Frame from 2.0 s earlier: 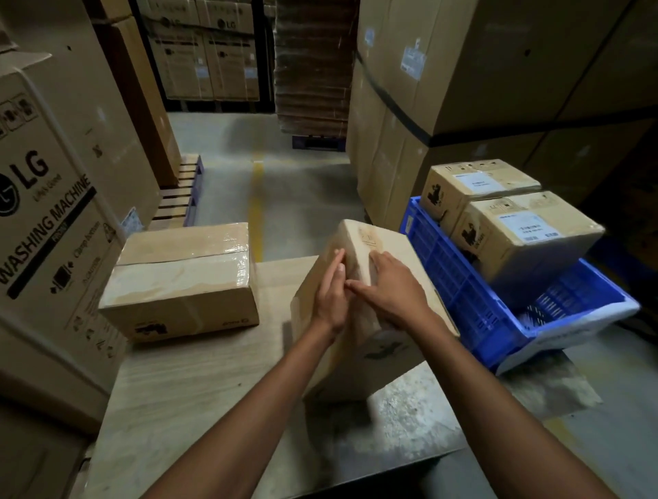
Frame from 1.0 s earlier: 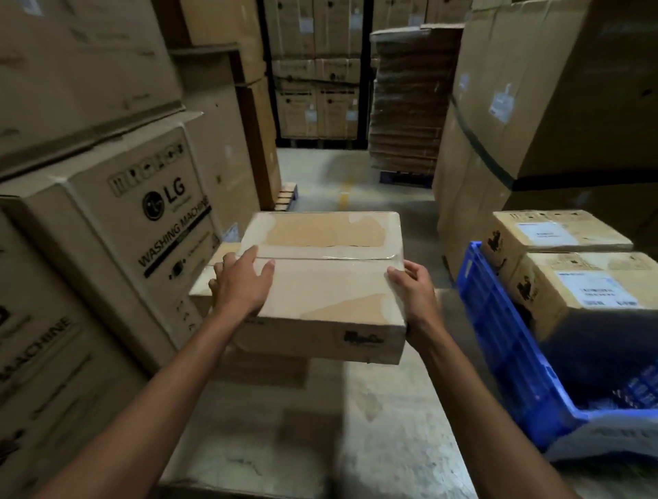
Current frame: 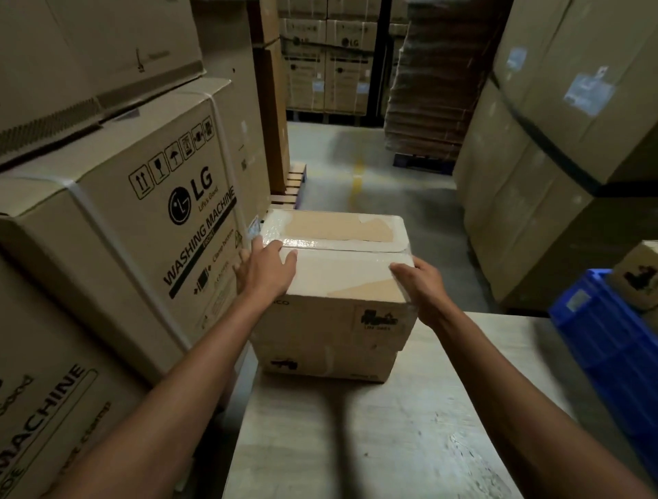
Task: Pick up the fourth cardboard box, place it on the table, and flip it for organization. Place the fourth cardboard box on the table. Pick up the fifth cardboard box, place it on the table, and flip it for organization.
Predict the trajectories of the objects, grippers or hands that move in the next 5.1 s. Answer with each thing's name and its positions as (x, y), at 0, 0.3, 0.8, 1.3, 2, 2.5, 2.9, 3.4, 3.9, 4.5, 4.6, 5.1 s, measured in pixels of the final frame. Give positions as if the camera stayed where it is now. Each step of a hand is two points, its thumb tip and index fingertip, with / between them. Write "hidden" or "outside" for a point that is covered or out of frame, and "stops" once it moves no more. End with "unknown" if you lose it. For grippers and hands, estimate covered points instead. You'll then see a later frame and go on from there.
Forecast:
left hand: (291, 250)/(278, 244) (341, 269)/(333, 247) (379, 277)/(381, 248) outside unknown
right hand: (393, 266)/(391, 261) (352, 267)/(358, 250) (400, 281)/(417, 248) outside unknown

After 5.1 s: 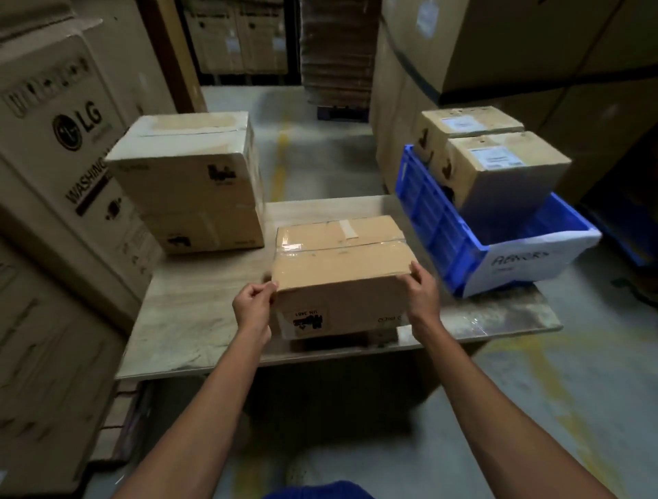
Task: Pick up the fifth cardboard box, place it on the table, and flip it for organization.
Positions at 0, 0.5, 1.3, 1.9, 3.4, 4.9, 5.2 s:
brown PICO cardboard box with short tape strip: (342, 276) (335, 260) (336, 261) (336, 261) (337, 249) (341, 234) (341, 234)
left hand: (275, 285)/(268, 293) (289, 284)/(292, 272) (326, 252)/(314, 230) (329, 246)/(323, 221) (273, 197)/(272, 205) (315, 224)/(306, 207) (331, 221)/(322, 201)
right hand: (396, 271)/(409, 259) (368, 284)/(375, 262) (334, 256)/(341, 234) (324, 244)/(328, 222) (392, 190)/(399, 202) (320, 228)/(321, 213) (332, 219)/(332, 203)

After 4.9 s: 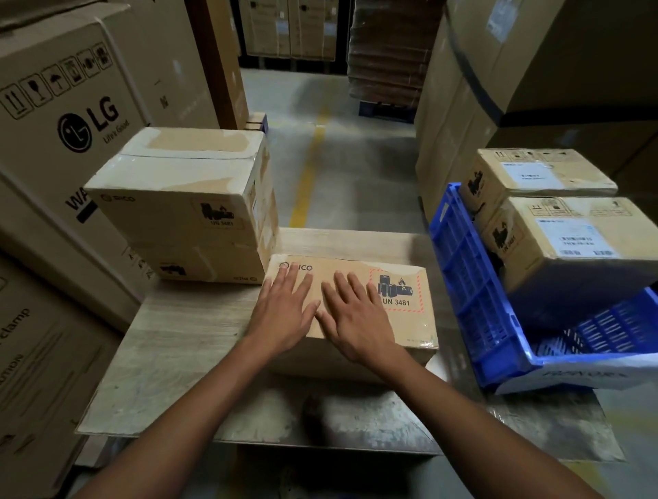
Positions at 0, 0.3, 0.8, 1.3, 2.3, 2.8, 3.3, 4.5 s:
left hand: (316, 296)/(310, 268) (336, 294)/(330, 262) (324, 278)/(304, 248) (293, 267)/(284, 256) (311, 336)/(308, 318) (327, 316)/(325, 288) (338, 288)/(337, 260) (318, 282)/(298, 264)
right hand: (319, 307)/(326, 279) (336, 296)/(341, 269) (372, 292)/(399, 266) (390, 292)/(416, 280) (344, 344)/(347, 323) (330, 323)/(339, 307) (335, 297)/(345, 270) (370, 322)/(411, 300)

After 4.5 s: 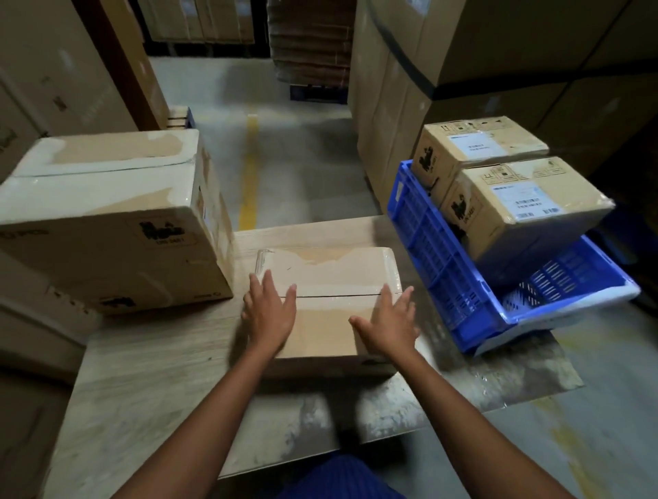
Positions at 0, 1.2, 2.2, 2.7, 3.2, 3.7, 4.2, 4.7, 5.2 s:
brown PICO cardboard box with short tape strip: (327, 309) (331, 321) (330, 321) (330, 321) (344, 297) (346, 351) (355, 319) (356, 312) (356, 312)
left hand: (293, 286)/(267, 271) (276, 344)/(264, 327) (320, 297)/(311, 274) (320, 309)/(304, 279) (297, 311)/(271, 300) (273, 269)/(258, 263) (305, 308)/(294, 283) (350, 324)/(347, 286) (351, 283)/(341, 257)
right hand: (354, 317)/(388, 286) (366, 335)/(372, 289) (330, 295)/(327, 276) (363, 309)/(379, 274) (395, 268)/(418, 239) (370, 286)/(356, 265) (389, 306)/(382, 269) (371, 318)/(364, 292) (357, 286)/(354, 260)

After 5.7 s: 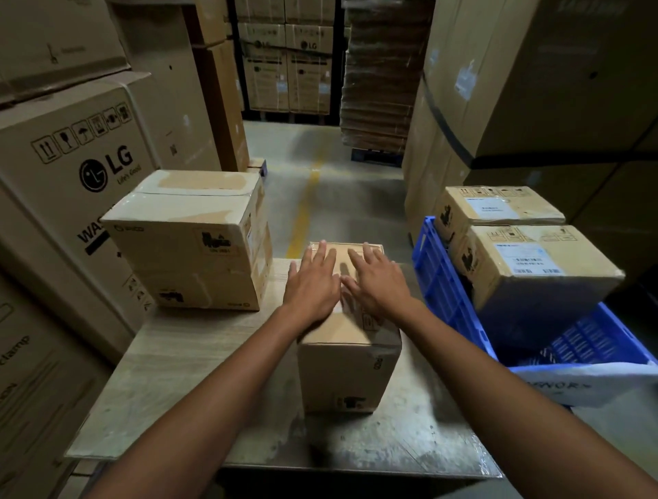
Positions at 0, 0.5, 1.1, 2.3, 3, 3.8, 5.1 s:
brown PICO cardboard box with short tape strip: (347, 324) (341, 323) (313, 297) (317, 279) (322, 281) (322, 281) (353, 285)
left hand: (337, 273)/(332, 250) (302, 262)/(321, 280) (265, 263)/(288, 275) (273, 243)/(298, 253) (317, 278)/(320, 263) (318, 249)/(319, 248) (328, 264)/(334, 261)
right hand: (342, 274)/(351, 254) (384, 263)/(371, 273) (372, 270)/(347, 293) (370, 250)/(338, 257) (337, 274)/(336, 270) (322, 252)/(335, 253) (335, 254)/(367, 239)

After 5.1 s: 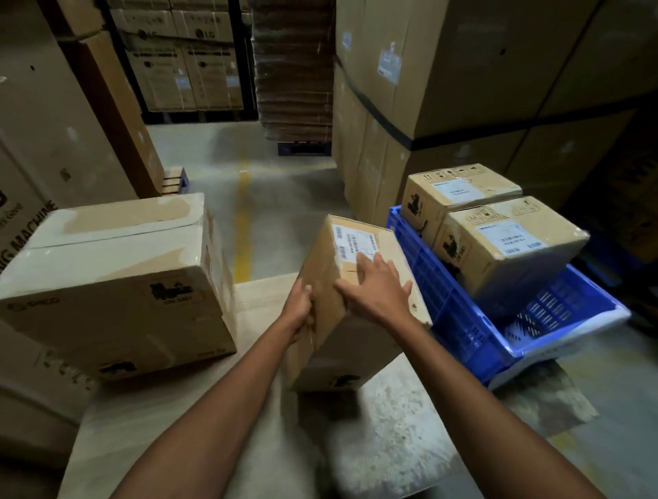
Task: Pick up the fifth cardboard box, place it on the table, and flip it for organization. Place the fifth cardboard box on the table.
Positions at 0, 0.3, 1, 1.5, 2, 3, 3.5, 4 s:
brown PICO cardboard box with short tape strip: (352, 303) (374, 312) (271, 435) (160, 455) (123, 428) (112, 438) (112, 438) hidden
left hand: (313, 283)/(316, 278) (317, 315)/(315, 318) (206, 441)/(175, 427) (90, 466)/(67, 443) (72, 432)/(63, 405) (148, 410)/(157, 361) outside/(442, 483) outside
right hand: (332, 277)/(358, 250) (411, 284)/(420, 270) (324, 427)/(341, 390) (217, 435)/(239, 393) (176, 411)/(208, 372) (201, 413)/(233, 365) outside outside

